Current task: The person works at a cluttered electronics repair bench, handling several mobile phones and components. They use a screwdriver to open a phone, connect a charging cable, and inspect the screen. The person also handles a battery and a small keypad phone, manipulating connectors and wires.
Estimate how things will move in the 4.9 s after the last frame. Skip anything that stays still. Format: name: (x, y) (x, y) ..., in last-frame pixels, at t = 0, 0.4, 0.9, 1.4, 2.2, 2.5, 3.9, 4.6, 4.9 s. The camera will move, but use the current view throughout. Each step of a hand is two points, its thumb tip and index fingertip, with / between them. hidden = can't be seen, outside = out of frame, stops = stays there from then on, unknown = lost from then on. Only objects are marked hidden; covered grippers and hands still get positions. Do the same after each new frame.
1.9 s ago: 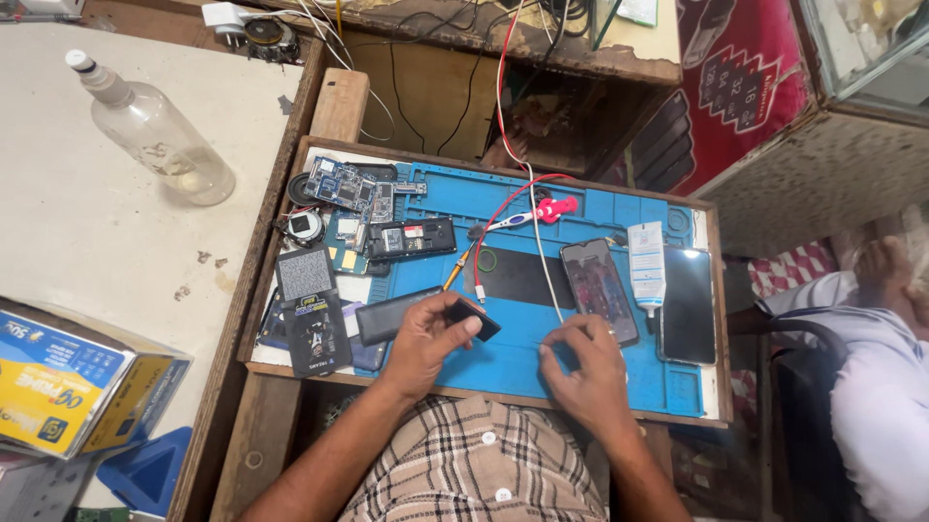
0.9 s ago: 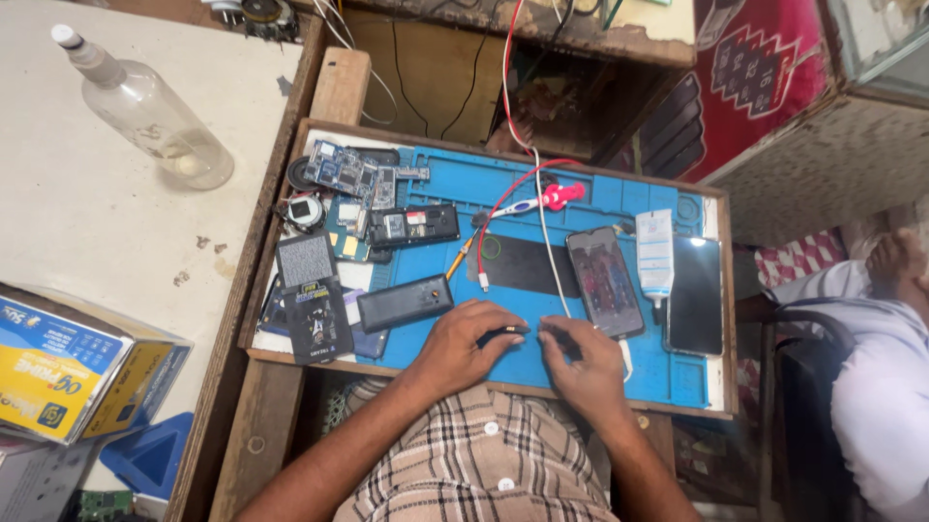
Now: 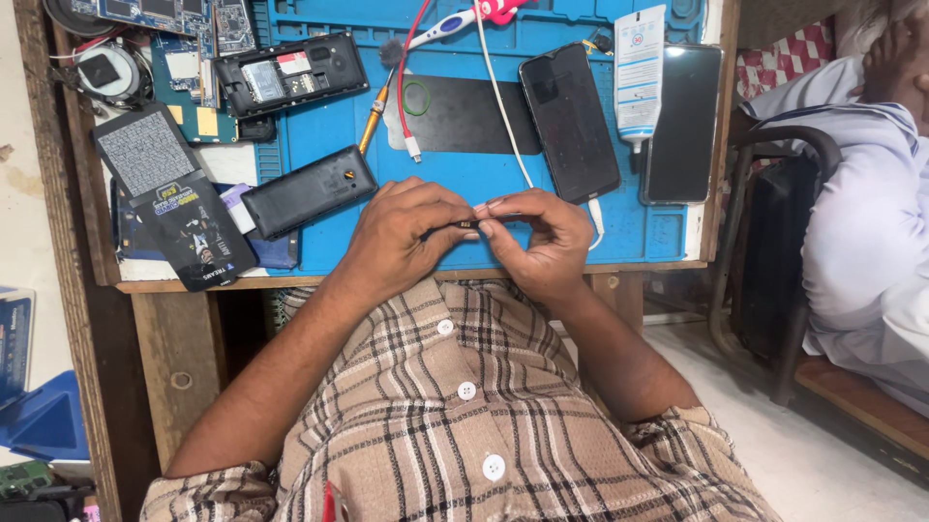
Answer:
left hand: (474, 241)/(473, 221) (460, 233)/(462, 215) stops
right hand: (485, 222)/(494, 210) (472, 218)/(476, 208) (471, 216)/(470, 205) stops

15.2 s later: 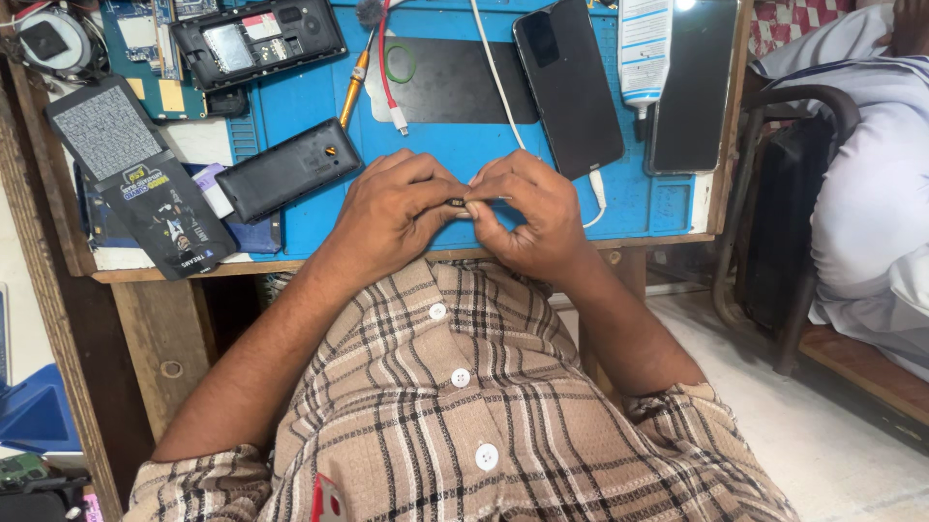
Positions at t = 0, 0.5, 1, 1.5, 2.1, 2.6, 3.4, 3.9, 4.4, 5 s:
small black phone battery: (456, 203) (460, 201) (453, 201) (454, 213) (459, 211) hidden hidden (478, 211) stops
left hand: (467, 220)/(466, 199) (461, 214)/(467, 193) (453, 217)/(460, 199) (454, 224)/(461, 206) (458, 221)/(465, 202) (445, 201)/(453, 187) (431, 201)/(438, 187) (475, 222)/(481, 201) (477, 230)/(489, 208) (486, 225)/(489, 207)
right hand: (471, 205)/(473, 195) (474, 200)/(475, 187) (474, 211)/(477, 197) (471, 218)/(477, 208) (477, 219)/(485, 208) (480, 218)/(491, 203) (478, 218)/(486, 204) (497, 208)/(498, 199) (508, 186)/(521, 185) (501, 204)/(505, 194)

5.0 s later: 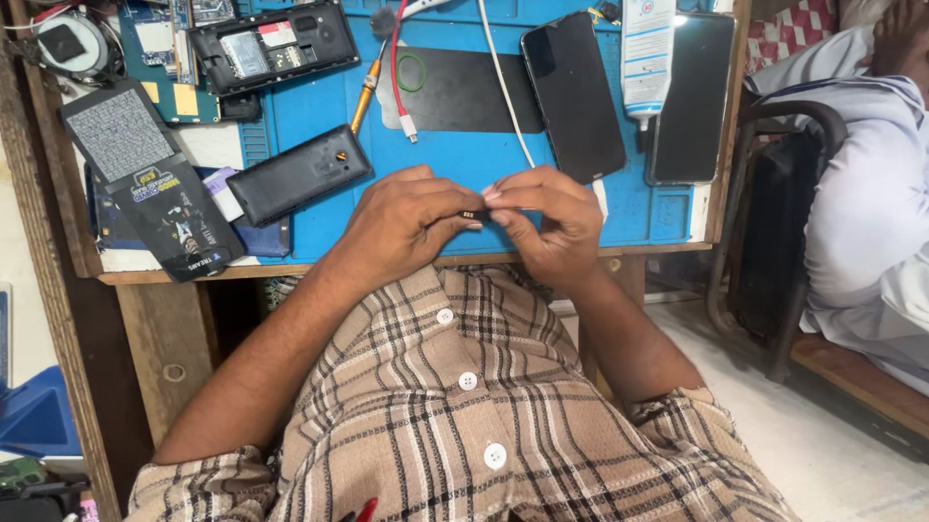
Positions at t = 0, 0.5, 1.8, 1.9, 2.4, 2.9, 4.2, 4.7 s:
small black phone battery: (470, 215) (469, 214) (470, 210) (472, 207) (426, 189) (492, 189) (569, 145) (489, 188)
black keypad phone: (276, 48) (276, 48) (276, 48) (276, 48) (276, 48) (276, 48) (470, 140) (488, 156)
left hand: (477, 229)/(480, 210) (477, 227)/(476, 209) (474, 225)/(476, 206) (475, 227)/(476, 206) (429, 196)/(440, 173) (274, 127)/(223, 43) (440, 181)/(458, 86) (421, 204)/(479, 99)
right hand: (493, 207)/(496, 198) (485, 211)/(489, 200) (490, 208)/(490, 201) (497, 197)/(496, 188) (467, 202)/(458, 164) (503, 190)/(491, 179) (588, 145)/(591, 105) (510, 183)/(521, 165)

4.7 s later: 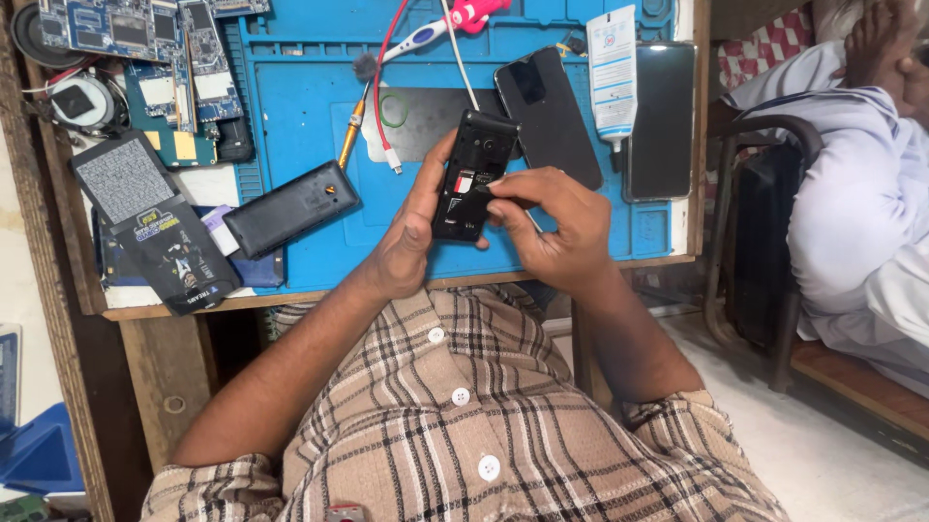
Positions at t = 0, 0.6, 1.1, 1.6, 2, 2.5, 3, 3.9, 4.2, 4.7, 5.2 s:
black keypad phone: (473, 177) (449, 155) (466, 141) (455, 172) (467, 177) (474, 173) (474, 177) (514, 204) (519, 181) (525, 191) (512, 213)
black phone back cover: (292, 209) (292, 209) (283, 225) (371, 155) (464, 177) (470, 173) (470, 178) hidden hidden hidden hidden
left hand: (407, 223)/(464, 125) (423, 171)/(430, 112) (473, 182)/(450, 133) (462, 183)/(459, 142) (468, 204)/(472, 131) (467, 191)/(462, 122) (465, 188)/(476, 134) (486, 217)/(512, 208) (486, 212)/(504, 166) (484, 222)/(503, 175) (473, 218)/(494, 184)
right hand: (496, 202)/(505, 184) (455, 232)/(438, 206) (338, 236)/(317, 209) (425, 180)/(395, 135) (499, 161)/(464, 151) (476, 164)/(482, 108) (481, 146)/(486, 104) (567, 162)/(534, 135) (563, 148)/(543, 121) (570, 175)/(564, 152) (539, 239)/(546, 200)

